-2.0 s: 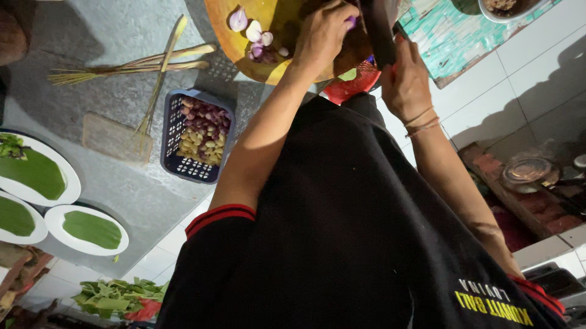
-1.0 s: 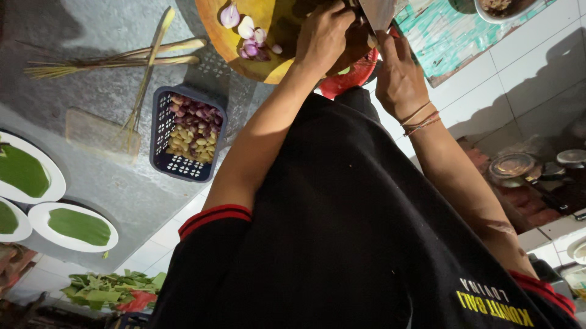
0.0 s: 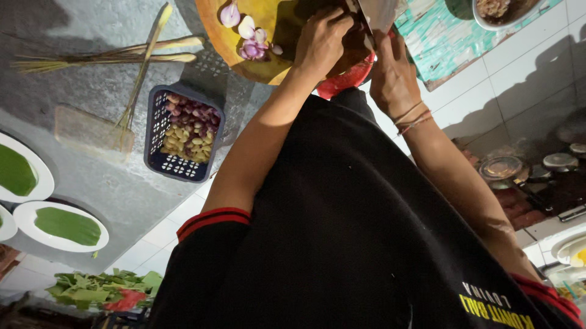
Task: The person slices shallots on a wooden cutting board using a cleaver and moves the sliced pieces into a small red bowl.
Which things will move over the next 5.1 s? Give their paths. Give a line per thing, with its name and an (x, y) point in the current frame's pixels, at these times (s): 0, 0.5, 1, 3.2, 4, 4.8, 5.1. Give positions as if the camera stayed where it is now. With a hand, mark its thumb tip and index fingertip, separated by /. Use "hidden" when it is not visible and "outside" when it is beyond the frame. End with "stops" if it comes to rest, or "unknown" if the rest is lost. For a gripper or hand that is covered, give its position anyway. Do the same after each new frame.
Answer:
cleaver with orange handle: (375, 18) outside outside (371, 33) (372, 34) (372, 32) (371, 28)
purple shallot: hidden (356, 15) (344, 18) hidden hidden hidden hidden
left hand: (339, 26)/(350, 21) (331, 30)/(343, 20) (319, 31)/(325, 30) (338, 28)/(358, 9) (338, 28)/(350, 22) (336, 29)/(350, 19) (340, 26)/(347, 22)
right hand: (381, 58)/(378, 25) (360, 65)/(360, 31) (354, 66)/(354, 25) (385, 51)/(382, 11) (381, 52)/(380, 16) (381, 51)/(379, 18) (380, 52)/(381, 11)

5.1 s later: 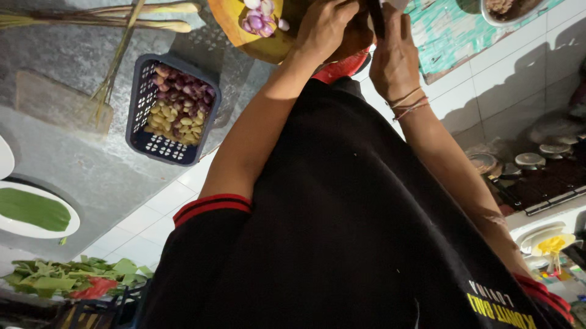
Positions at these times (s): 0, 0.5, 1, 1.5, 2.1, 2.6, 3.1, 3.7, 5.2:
cleaver with orange handle: (378, 14) (379, 14) (373, 14) (378, 16) (378, 17) (378, 10) (380, 11) (380, 11) outside
purple shallot: hidden hidden (375, 5) (374, 9) (376, 7) (377, 7) (379, 8) hidden (543, 126)
right hand: (384, 40)/outside (386, 44)/(391, 5) (383, 41)/(384, 3) (381, 47)/(383, 10) (379, 45)/(382, 10) (375, 35)/outside (380, 50)/(387, 9) (376, 48)/(383, 10) (475, 46)/(484, 4)

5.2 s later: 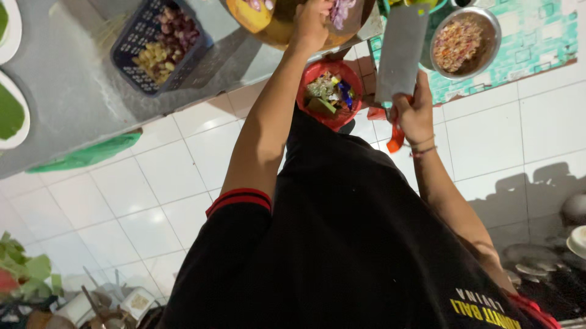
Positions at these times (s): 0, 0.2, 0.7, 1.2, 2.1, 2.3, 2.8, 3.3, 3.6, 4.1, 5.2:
cleaver with orange handle: (401, 53) (381, 38) outside outside (380, 42) (373, 43) outside outside outside (421, 34) (393, 62)
purple shallot: (342, 12) (364, 32) (364, 32) (355, 13) outside outside outside outside hidden hidden hidden
left hand: (323, 20)/outside (330, 12)/(329, 2) (301, 10)/(304, 8) outside (348, 42)/outside (354, 38)/(362, 8) outside outside outside outside (326, 31)/(341, 20)
right hand: (397, 96)/(406, 66) (390, 83)/(391, 46) (385, 23)/outside outside (382, 83)/(395, 63) (374, 83)/(386, 62) (366, 23)/outside outside outside (405, 86)/(427, 59) (383, 96)/(403, 80)

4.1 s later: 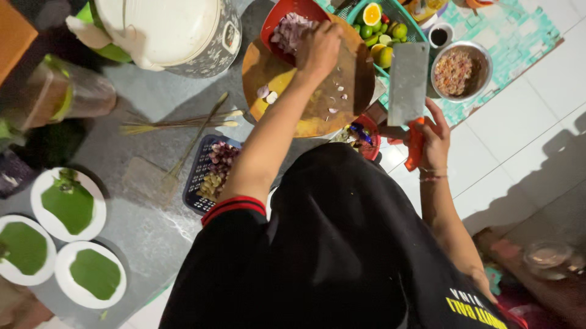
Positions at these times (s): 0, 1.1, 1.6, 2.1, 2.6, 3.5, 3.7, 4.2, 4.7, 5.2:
cleaver with orange handle: (407, 84) (396, 111) (379, 111) (358, 130) (359, 134) (329, 86) (352, 100) (386, 127) (374, 125) (351, 120)
pale white shallot piece: (271, 97) (271, 97) (271, 97) (271, 97) (271, 97) (271, 97) (271, 97) (304, 108) (337, 119) hidden
left hand: (337, 38)/(338, 34) (329, 114)/(336, 102) (314, 123)/(319, 108) (336, 120)/(331, 107) (336, 137)/(333, 120) (304, 76)/(290, 59) (266, 83)/(266, 75) (295, 119)/(295, 117) (336, 130)/(336, 116) (342, 131)/(340, 126)
right hand: (418, 126)/(424, 98) (402, 139)/(412, 119) (393, 138)/(397, 118) (380, 155)/(376, 134) (379, 158)/(376, 139) (354, 121)/(349, 87) (370, 129)/(371, 99) (398, 164)/(403, 137) (381, 158)/(384, 145) (367, 153)/(365, 137)

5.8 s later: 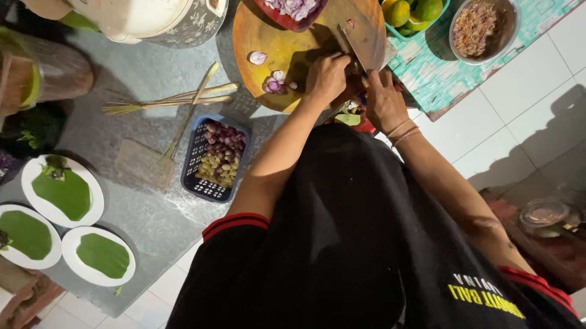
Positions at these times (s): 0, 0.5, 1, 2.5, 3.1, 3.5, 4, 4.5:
left hand: (342, 64)/(347, 64) (342, 67)/(348, 66) (340, 69)/(346, 66) (339, 72)/(349, 64) (339, 74)/(346, 69) stops

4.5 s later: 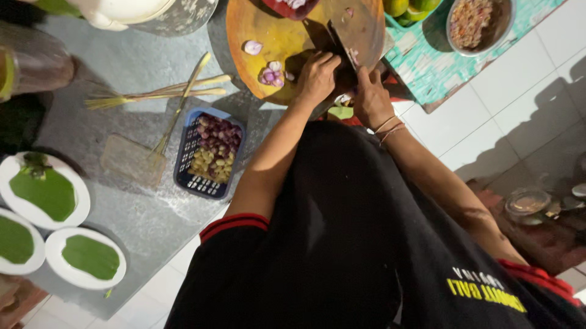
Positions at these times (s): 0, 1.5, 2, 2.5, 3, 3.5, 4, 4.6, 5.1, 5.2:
cleaver with orange handle: (344, 48) (348, 74) (343, 64) (334, 64) (335, 60) (334, 60) (330, 59) (331, 62) (329, 60) (326, 59)
lilac shallot half: (253, 48) (294, 62) (330, 74) (332, 73) (330, 74) (331, 75) (333, 71) stops
left hand: (329, 73)/(335, 69) (298, 65)/(296, 59) (330, 75)/(327, 69) (323, 78)/(323, 73) (323, 79)/(325, 72) stops
right hand: (358, 94)/(361, 72) (368, 110)/(364, 85) (363, 104)/(362, 80) (360, 104)/(353, 83) (359, 104)/(351, 75) (359, 103)/(350, 78) (353, 102)/(349, 71) (358, 101)/(350, 76) (352, 98)/(347, 71) (348, 97)/(345, 70)

